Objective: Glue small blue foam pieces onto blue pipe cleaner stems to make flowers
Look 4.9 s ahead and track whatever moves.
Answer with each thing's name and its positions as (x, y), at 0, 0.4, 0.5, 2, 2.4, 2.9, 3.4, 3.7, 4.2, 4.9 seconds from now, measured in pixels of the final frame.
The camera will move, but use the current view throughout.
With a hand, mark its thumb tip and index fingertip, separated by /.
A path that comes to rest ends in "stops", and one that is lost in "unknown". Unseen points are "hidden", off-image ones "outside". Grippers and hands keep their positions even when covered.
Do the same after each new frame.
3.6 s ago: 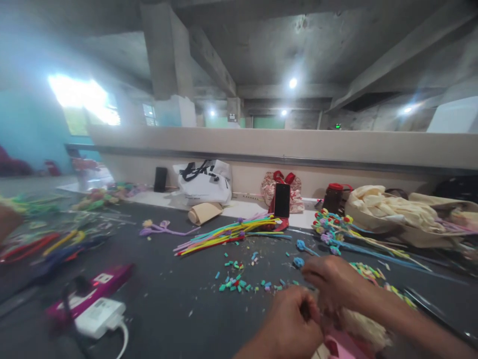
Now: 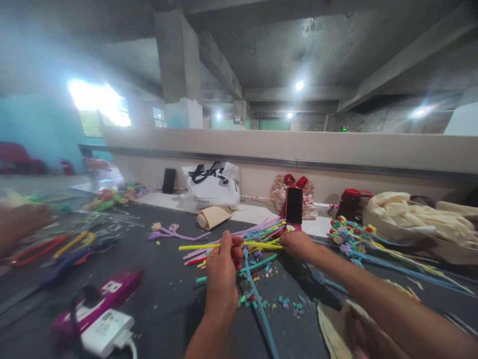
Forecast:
blue pipe cleaner: (258, 302) (258, 302) (258, 302) (258, 302) (258, 302) (258, 302) (254, 313) (271, 241) (245, 238) (255, 227)
yellow pipe cleaner: (232, 244) (219, 241) (216, 243) (221, 245) (224, 243) (217, 244) (203, 234) (201, 235) (224, 249) (219, 253)
left hand: (228, 230)/(241, 242) (212, 232)/(226, 237) (211, 232)/(224, 236) (227, 237)/(237, 237) (226, 235)/(237, 237) (222, 236)/(234, 238) (211, 235)/(214, 235) (217, 237)/(215, 235) (246, 244)/(247, 244) (228, 239)/(233, 244)
right hand: (284, 248)/(282, 242) (302, 231)/(301, 225) (307, 230)/(306, 224) (400, 243)/(398, 237) (370, 239)/(368, 237) (296, 297)/(297, 299) (268, 314)/(269, 316) (293, 247)/(294, 254) (255, 250)/(254, 245) (263, 235)/(263, 234)

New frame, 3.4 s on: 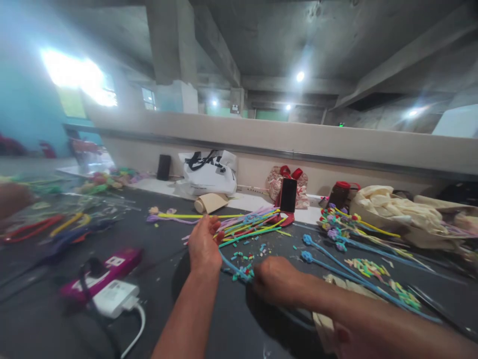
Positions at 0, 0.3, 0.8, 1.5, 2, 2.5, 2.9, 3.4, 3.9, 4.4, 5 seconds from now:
blue pipe cleaner: (250, 280) (267, 222) (241, 222) (252, 211) (274, 230) (292, 240) (292, 270) (300, 274) (294, 282) (254, 262) (253, 255)
yellow pipe cleaner: (202, 216) (200, 217) (221, 230) (217, 233) (236, 220) (238, 224) hidden hidden hidden (253, 208) (252, 205)
left hand: (210, 217)/(212, 218) (215, 219)/(213, 218) (243, 226)/(243, 226) (226, 221)/(231, 226) (252, 225)/(250, 228) (264, 225)/(266, 226) (282, 233)/(283, 242) (283, 233)/(288, 241) (273, 226)/(276, 232) (240, 212)/(249, 219) (236, 216)/(242, 220)
right hand: (260, 285)/(261, 288) (286, 230)/(286, 236) (249, 234)/(248, 230) (258, 221)/(258, 220) (274, 231)/(277, 240) (292, 242)/(296, 253) (296, 270)/(303, 286) (265, 208)/(266, 212) (259, 194)/(258, 200) (265, 225)/(255, 214) (248, 224)/(247, 219)

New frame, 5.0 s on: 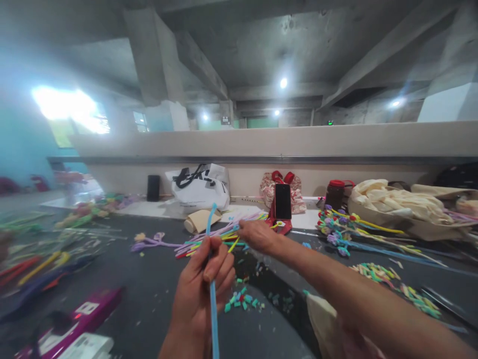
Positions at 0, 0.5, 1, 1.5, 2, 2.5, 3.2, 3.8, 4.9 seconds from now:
blue pipe cleaner: (214, 304) (190, 305) (189, 302) (209, 288) (215, 292) (214, 293) (212, 288) (213, 288) (212, 295)
bunch of multicolored pipe cleaners: (224, 233) (224, 233) (224, 233) (224, 233) (224, 233) (224, 233) (222, 234) (221, 242) (222, 250)
yellow pipe cleaner: (238, 221) (240, 217) (248, 249) (250, 239) stops
left hand: (213, 240)/(219, 246) (193, 256)/(196, 276) (190, 247)/(189, 257) (212, 249)/(221, 256) (215, 250)/(229, 256) (213, 251)/(225, 257) (212, 248)/(224, 255) (212, 248)/(226, 256) (210, 251)/(221, 254)
right hand: (240, 241)/(239, 234) (245, 222)/(245, 216) (256, 225)/(256, 220) (238, 227)/(239, 223) (240, 217)/(240, 214) (247, 243)/(247, 242) (233, 229)/(232, 225) (242, 245)/(246, 244) (210, 256)/(209, 252)

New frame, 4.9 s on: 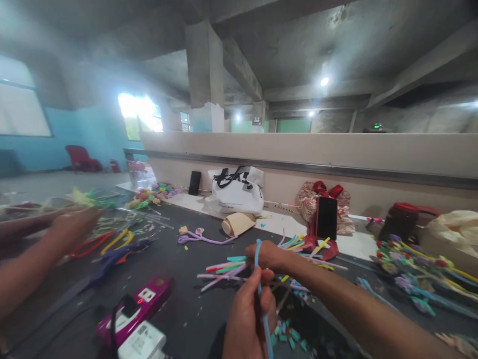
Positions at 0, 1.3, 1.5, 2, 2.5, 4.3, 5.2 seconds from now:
blue pipe cleaner: (266, 324) (269, 340) (268, 334) (269, 337) (265, 321) (259, 301) (262, 309)
bunch of multicolored pipe cleaners: (263, 263) (342, 203) (318, 229) (312, 197) (271, 214) (240, 251) (240, 251)
right hand: (249, 266)/(247, 260) (313, 189)/(299, 187) (296, 214)/(294, 218) (295, 177)/(291, 177) (255, 211)/(254, 205) (277, 235)/(275, 233) (265, 230)/(265, 226)

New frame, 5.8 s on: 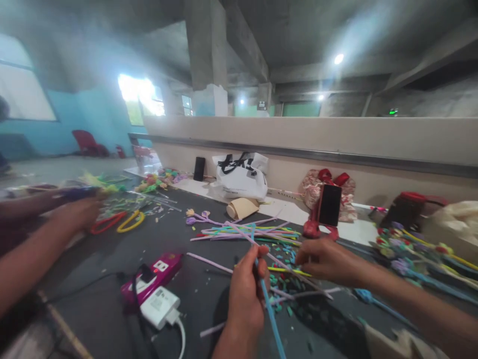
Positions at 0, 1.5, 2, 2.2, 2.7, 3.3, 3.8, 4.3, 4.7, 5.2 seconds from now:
blue pipe cleaner: (268, 304) (271, 317) (271, 319) (271, 318) (267, 305) (263, 293) (266, 292) (266, 293) (271, 300) (277, 315)
yellow pipe cleaner: (280, 269) (272, 276) (277, 268) (294, 273) (305, 259) (260, 227) (263, 217) (262, 222) hidden hidden
lilac pipe cleaner: (228, 270) (221, 268) (223, 267) (266, 267) (266, 253) (238, 233) hidden hidden hidden hidden
lilac pipe cleaner: (270, 256) (269, 274) (271, 264) (280, 270) (282, 260) hidden hidden hidden hidden hidden
left hand: (259, 245)/(268, 252) (254, 242)/(264, 248) (253, 244)/(263, 248) (255, 243)/(265, 248) (257, 245)/(266, 250) (256, 242)/(266, 251) (260, 243)/(269, 252) (260, 242)/(270, 253) (267, 246)/(275, 255) (285, 256)/(295, 270)
right hand: (304, 266)/(297, 268) (276, 287)/(281, 284) (282, 273)/(281, 271) (309, 281)/(305, 278) (317, 265)/(308, 263) (266, 237)/(266, 231) (268, 223)/(267, 218) (282, 240)/(280, 234) (302, 265)/(297, 260) (327, 273)/(316, 274)

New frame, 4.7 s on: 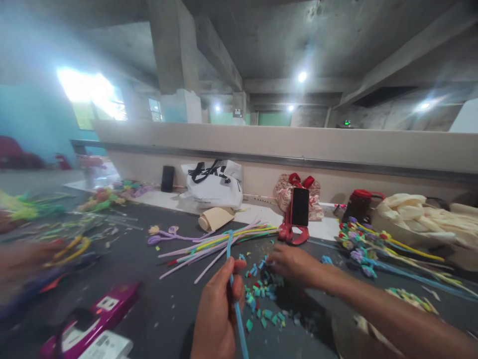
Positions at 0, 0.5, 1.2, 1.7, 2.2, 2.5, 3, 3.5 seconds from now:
blue pipe cleaner: (238, 317) (244, 332) outside outside outside outside outside outside
small blue foam piece: hidden hidden (297, 264) (298, 298) (320, 310) (327, 326) (269, 270) (267, 268)
left hand: (234, 257)/(244, 266) (252, 265)/(263, 278) (300, 299)/(311, 320) (312, 314)/(304, 322) (323, 324)/(327, 337) (333, 334)/(336, 352) (278, 280)/(275, 281) (275, 278)/(272, 277)
right hand: (275, 269)/(270, 265) (295, 274)/(286, 276) (297, 263)/(295, 265) (304, 295)/(298, 295) (333, 319)/(319, 308) (333, 325)/(328, 328) (325, 290)/(310, 287) (280, 260)/(278, 253)

